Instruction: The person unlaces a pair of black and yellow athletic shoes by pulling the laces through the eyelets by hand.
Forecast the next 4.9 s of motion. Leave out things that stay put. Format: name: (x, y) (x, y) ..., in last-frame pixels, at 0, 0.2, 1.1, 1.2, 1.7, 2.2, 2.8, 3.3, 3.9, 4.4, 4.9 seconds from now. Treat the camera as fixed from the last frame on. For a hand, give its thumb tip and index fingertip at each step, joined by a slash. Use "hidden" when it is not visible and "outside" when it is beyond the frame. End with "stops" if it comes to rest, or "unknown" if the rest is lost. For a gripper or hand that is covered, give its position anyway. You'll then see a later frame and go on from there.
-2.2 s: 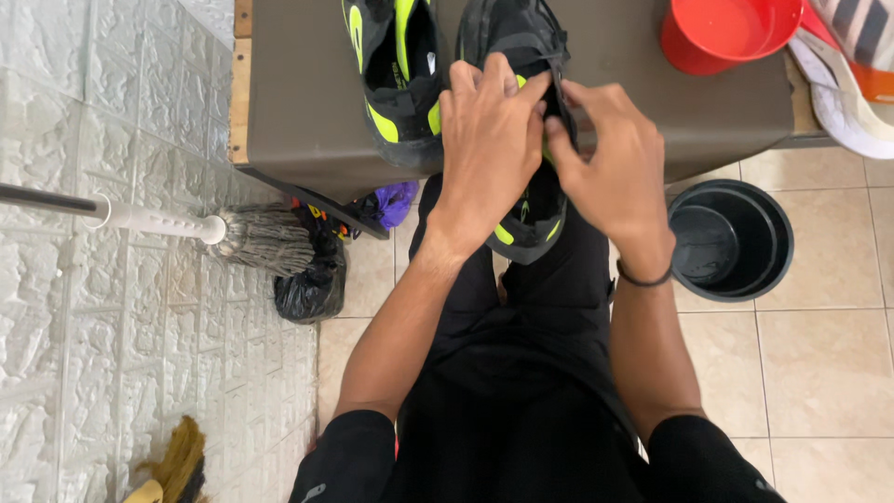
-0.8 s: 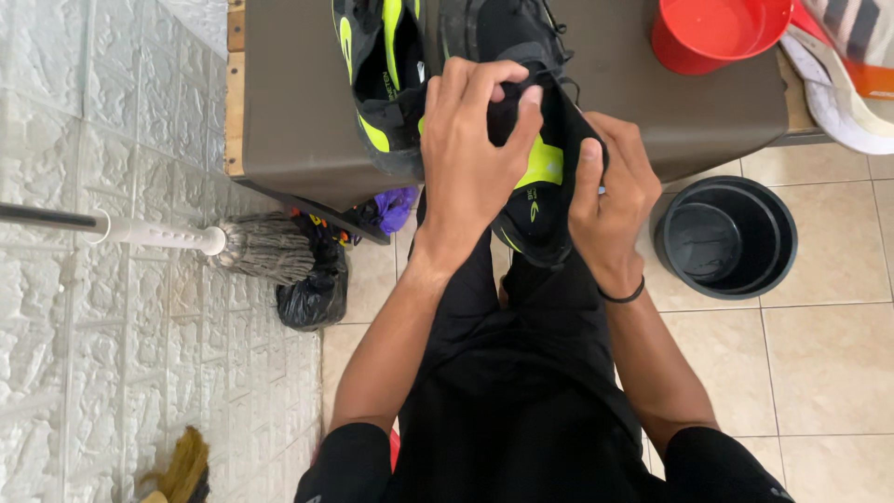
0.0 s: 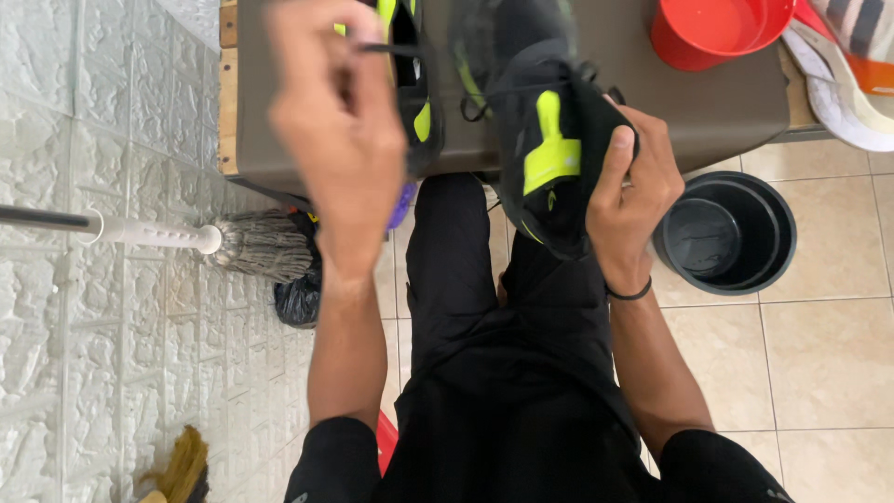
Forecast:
black and yellow athletic shoe: (538, 119) (524, 119) (567, 117) (568, 124) (536, 114) (531, 98) stops
black shoelace: (412, 53) (439, 60) (586, 57) (584, 59) (571, 67) (574, 207) (587, 81) (608, 50) (661, 82) (581, 86) (597, 103)
left hand: (371, 37)/(379, 40) (345, 20)/(319, 11) (558, 63)/(550, 68) (538, 66)/(537, 89) (488, 135)/(510, 134) (612, 466)/(631, 469) (509, 136)/(496, 95) (475, 137)/(478, 116) (466, 137)/(467, 114) (481, 147)/(479, 124) (482, 149)/(479, 126)
right hand: (630, 133)/(611, 114) (614, 139)/(588, 120) (613, 136)/(590, 112) (618, 132)/(595, 110) (600, 127)/(579, 112) (599, 121)/(571, 114) (597, 125)/(610, 67) (682, 27)/(670, 34) (821, 146)/(828, 150) (592, 64)/(586, 69) (657, 22)/(654, 39)

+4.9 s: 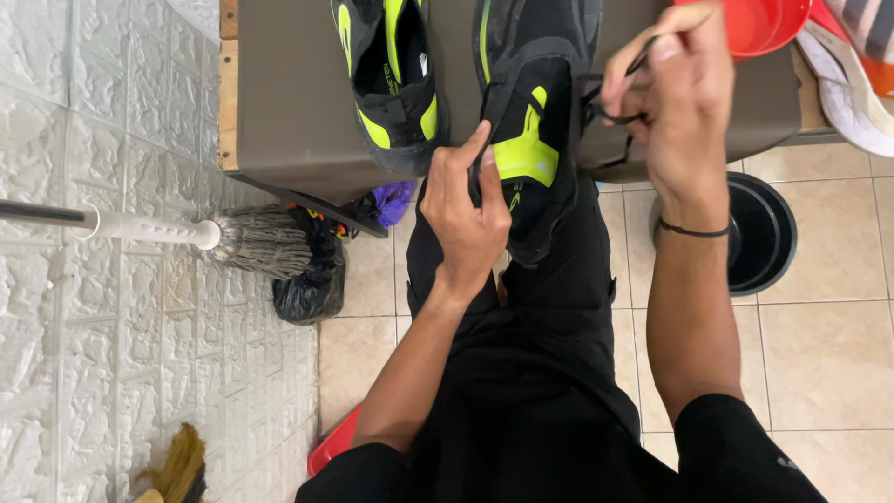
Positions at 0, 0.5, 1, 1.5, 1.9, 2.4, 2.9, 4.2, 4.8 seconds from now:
black and yellow athletic shoe: (535, 105) (542, 103) (547, 102) (551, 102) (535, 107) (534, 109) (529, 119) (561, 108) (544, 114)
black shoelace: (609, 109) (613, 127) (613, 112) (633, 136) (558, 107) (484, 130) (452, 135) (529, 131) (481, 145)
left hand: (488, 153)/(485, 130) (490, 146)/(500, 121) (493, 141)/(504, 111) (498, 140)/(506, 115) (507, 135)/(494, 94) (466, 117)/(474, 121) (418, 153)/(440, 124) (448, 147)/(519, 117) (508, 142)/(499, 141)
right hand: (673, 26)/(668, 44) (599, 53)/(604, 55) (610, 79)/(608, 63) (608, 90)/(636, 121) (583, 124)/(606, 164) (587, 127)/(616, 166) (586, 140)/(612, 182) (633, 106)/(662, 151) (615, 119)/(645, 162)

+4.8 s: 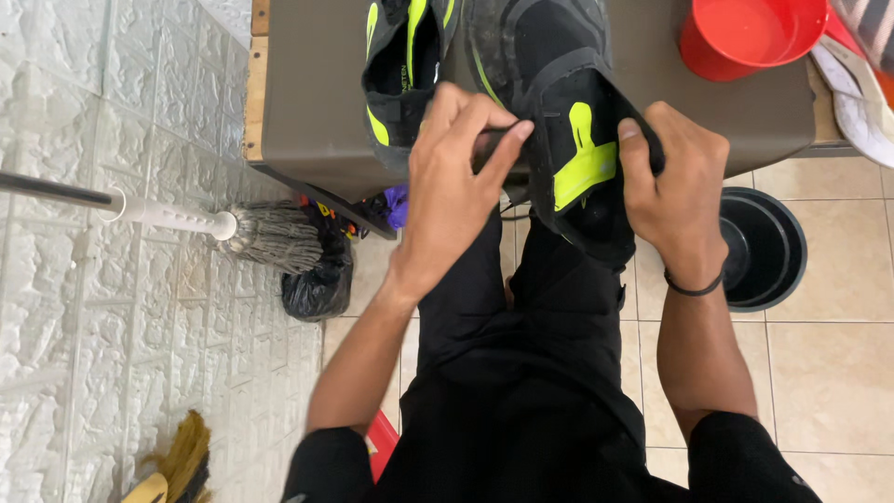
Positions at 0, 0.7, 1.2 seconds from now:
black and yellow athletic shoe: (563, 112) (586, 108) (558, 36)
black shoelace: (503, 137) (514, 192) (582, 170)
left hand: (529, 135)/(520, 134) (431, 125)/(432, 127) (422, 238)/(448, 240)
right hand: (631, 120)/(660, 162) (649, 101)/(682, 147) (654, 17)/(672, 84)

